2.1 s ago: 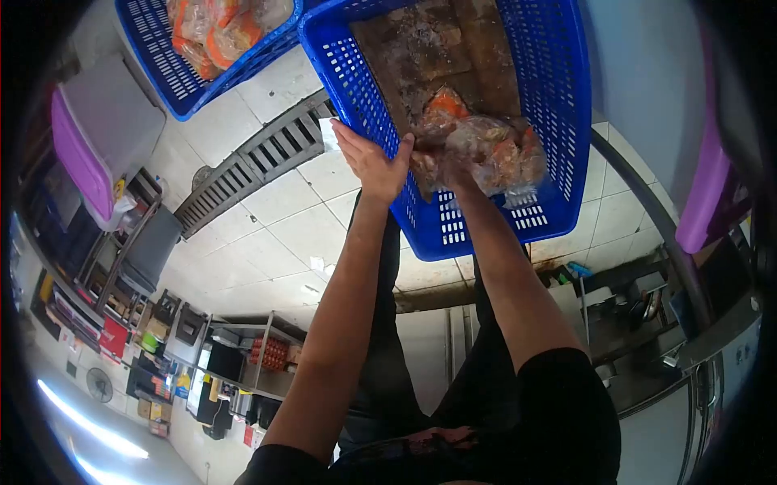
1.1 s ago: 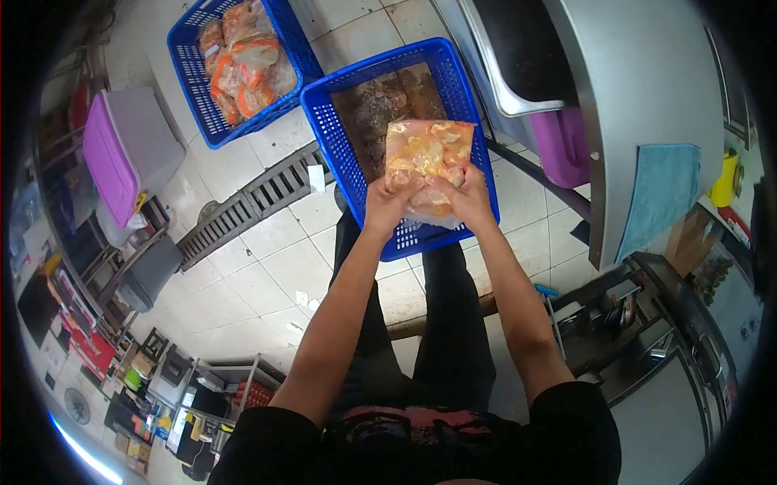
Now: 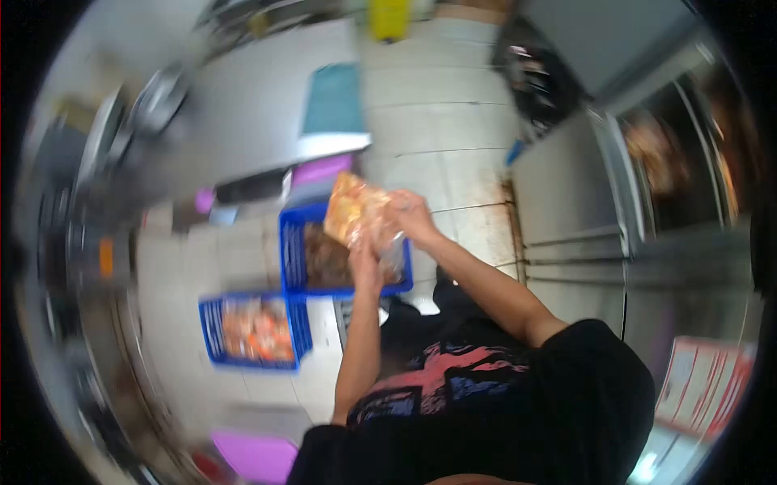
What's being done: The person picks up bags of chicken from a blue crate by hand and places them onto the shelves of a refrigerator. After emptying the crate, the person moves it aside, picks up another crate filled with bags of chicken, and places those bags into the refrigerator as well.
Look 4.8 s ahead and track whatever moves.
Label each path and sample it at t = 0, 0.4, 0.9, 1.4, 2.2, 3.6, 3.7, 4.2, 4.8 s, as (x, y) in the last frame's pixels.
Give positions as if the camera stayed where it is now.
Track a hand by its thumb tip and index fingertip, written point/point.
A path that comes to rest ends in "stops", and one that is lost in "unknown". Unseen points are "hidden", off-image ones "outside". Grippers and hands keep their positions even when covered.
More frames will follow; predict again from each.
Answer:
flat clear bag of chicken: (362, 215) (607, 157) (659, 172) (659, 170) (658, 159) hidden hidden hidden hidden
large orange-printed bag of chicken: (377, 249) (377, 249) (377, 249) (377, 249) (377, 249) (366, 239) (359, 244) (356, 251) (347, 252)
left hand: (361, 233)/(367, 227) (350, 244)/(354, 248) (429, 250)/(424, 249) (440, 243)/(434, 243) (411, 257)/(404, 260) (349, 251)/(352, 253) (341, 252)/(340, 249) (338, 257)/(337, 255) (338, 251)/(338, 251)
right hand: (383, 210)/(385, 199) (622, 154)/(622, 150) (662, 159)/(664, 154) (655, 175)/(669, 188) (642, 152)/(649, 154) (370, 228)/(369, 229) (372, 237)/(368, 238) (350, 242)/(347, 243) (345, 249)/(341, 245)

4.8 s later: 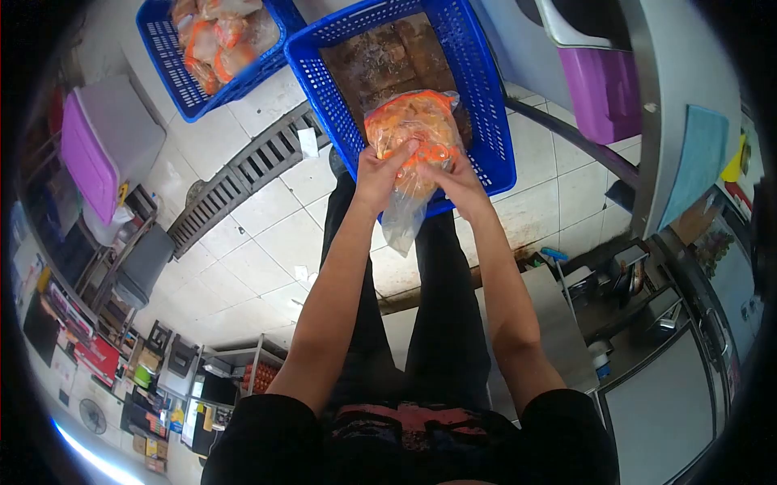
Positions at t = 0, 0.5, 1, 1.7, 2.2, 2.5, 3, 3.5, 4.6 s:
large orange-printed bag of chicken: (413, 143) (432, 168) (440, 219) (443, 289) (439, 275) (467, 261) (468, 293) (464, 305) hidden
left hand: (416, 147)/(413, 138) (425, 184)/(421, 162) (434, 234)/(428, 210) (434, 268)/(432, 235) (433, 262)/(429, 224) (450, 254)/(449, 215) (446, 277)/(446, 244) (441, 256)/(444, 235) outside/(588, 311)
right hand: (423, 160)/(427, 139) (434, 181)/(446, 157) (442, 241)/(463, 208) (455, 256)/(457, 220) (455, 286)/(467, 219) (451, 258)/(466, 214) (479, 247)/(487, 205) (459, 258)/(482, 226) (633, 427)/(664, 288)

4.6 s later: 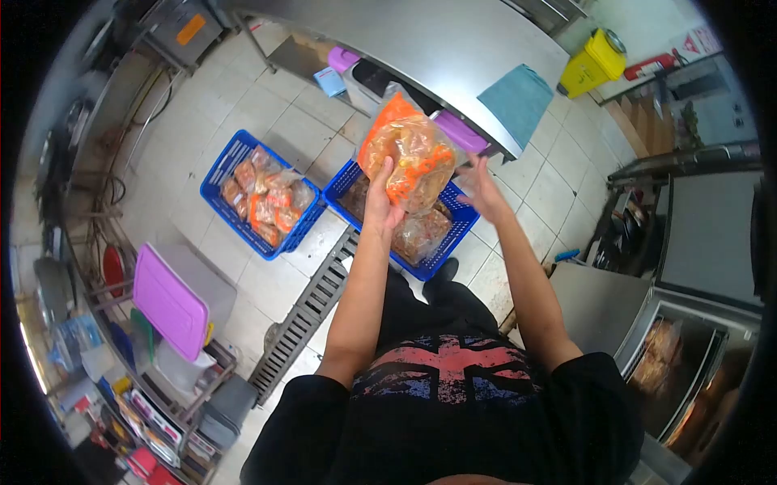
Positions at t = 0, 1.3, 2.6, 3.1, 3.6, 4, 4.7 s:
large orange-printed bag of chicken: (406, 154) (566, 249) (655, 371) (660, 367) (664, 355) hidden hidden
small tapered bag of chicken: hidden hidden hidden hidden (425, 229) (425, 229) (408, 221)
left hand: (388, 159)/(399, 149) (506, 185)/(506, 186) (493, 260)/(485, 256) (466, 274)/(458, 271) (440, 251)/(427, 230) (390, 230)/(375, 221) (387, 233)/(375, 225)
right hand: (465, 160)/(458, 146) (588, 236)/(576, 228) (663, 374)/(667, 382) (643, 366)/(655, 371) (631, 303)/(634, 300) (429, 228)/(439, 207) (400, 212)/(400, 197)

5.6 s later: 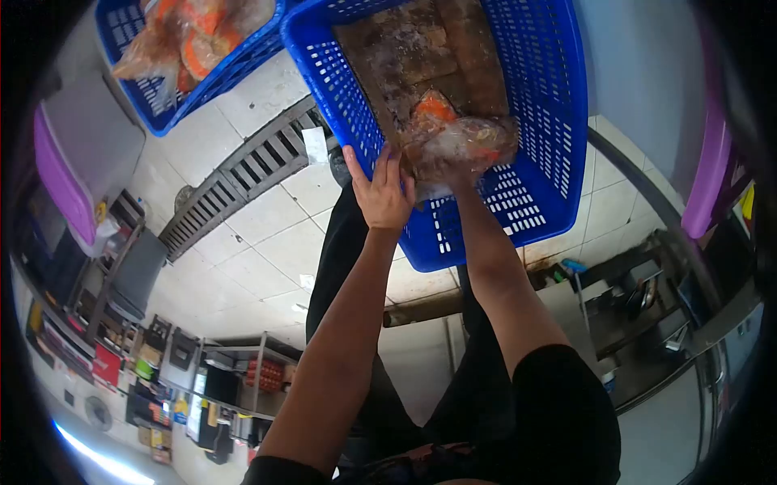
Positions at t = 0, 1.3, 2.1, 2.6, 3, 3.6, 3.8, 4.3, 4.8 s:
long clear bag of chicken: (461, 145) (474, 149) (212, 43) (219, 34) (223, 28) (228, 20) stops
orange-banded bag of chicken: hidden hidden hidden (446, 157) (444, 158) (514, 195) (543, 191) (470, 191) (169, 20)
left hand: (403, 178)/(398, 155) (430, 197)/(421, 169) (94, 131)/(136, 73) (364, 125)/(322, 111) (365, 128)/(329, 114) (487, 173)/(476, 151) (513, 174)/(493, 137) (463, 195)/(429, 136) (119, 80)/(132, 80)
right hand: (450, 153)/(463, 153) (498, 143)/(490, 145) (465, 192)/(470, 142) (441, 176)/(458, 160) (466, 177)/(469, 174) (491, 318)/(495, 301) (594, 245)/(616, 211) (498, 220)/(499, 171) (466, 192)/(473, 176)

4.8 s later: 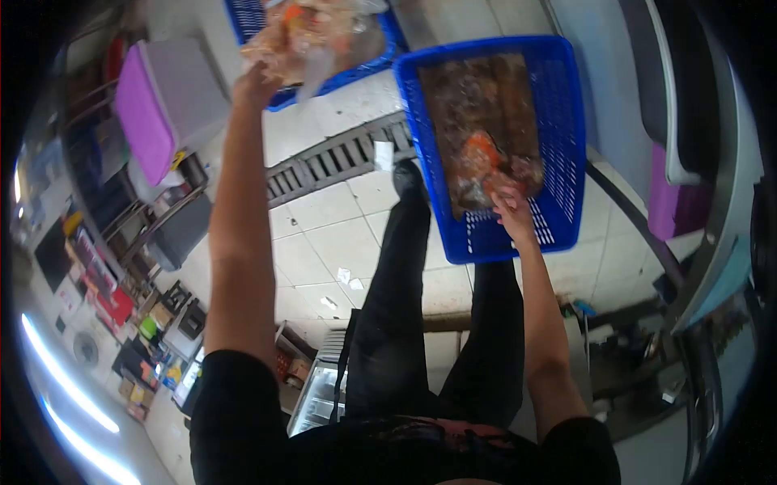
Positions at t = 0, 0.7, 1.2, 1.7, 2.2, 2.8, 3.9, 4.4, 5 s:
orange-printed bag of chicken: (476, 188) (493, 185) (493, 188) (502, 147) (325, 43) stops
compact orange-printed bag of chicken: (478, 153) (478, 153) (478, 153) hidden hidden (476, 150) (527, 200) (571, 276) hidden
left hand: (268, 56)/(273, 60) (462, 147)/(457, 134) (462, 149)/(453, 138) (454, 149)/(448, 138) (461, 155)/(452, 132) (454, 151)/(452, 141) (517, 194)/(505, 172) (547, 240)/(544, 214) (611, 481)/(644, 448)
right hand: (493, 196)/(499, 189) (492, 189)/(503, 165) (491, 185)/(504, 170) (514, 158)/(527, 133) (346, 64)/(333, 49) (481, 142)/(484, 138) (526, 213)/(535, 194) (552, 259)/(567, 237) (544, 440)/(648, 452)

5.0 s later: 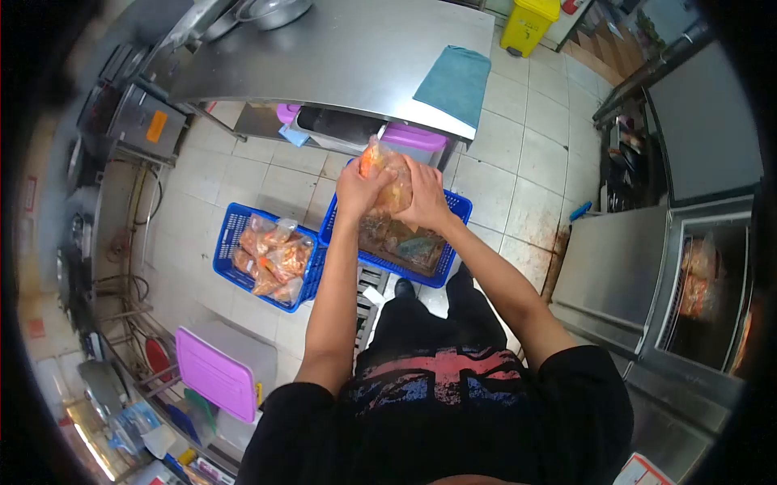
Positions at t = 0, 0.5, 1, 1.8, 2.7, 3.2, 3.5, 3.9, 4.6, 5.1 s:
compact orange-printed bag of chicken: (386, 178) (409, 185) (412, 208) (608, 233) (706, 291) (702, 267) hidden hidden hidden hidden
small pinkish bag of chicken: (434, 219) (434, 219) (434, 219) (434, 219) (434, 219) (434, 219) (434, 219) (434, 221) (419, 220) (403, 204)
left hand: (393, 173)/(377, 166) (411, 187)/(396, 174) (416, 188)/(401, 176) (368, 263)/(361, 259) (451, 259)/(445, 258) (428, 243)/(425, 250) (381, 252)/(359, 247) (377, 251)/(359, 249) (403, 233)/(377, 234) (401, 213)/(396, 211)
right hand: (391, 212)/(407, 155) (393, 213)/(420, 161) (394, 208)/(415, 164) (568, 202)/(594, 206) (696, 299)/(692, 307) (528, 222)/(528, 212) (432, 237)/(434, 215) (427, 224)/(420, 213) (418, 217)/(416, 214) (406, 209)/(406, 194)

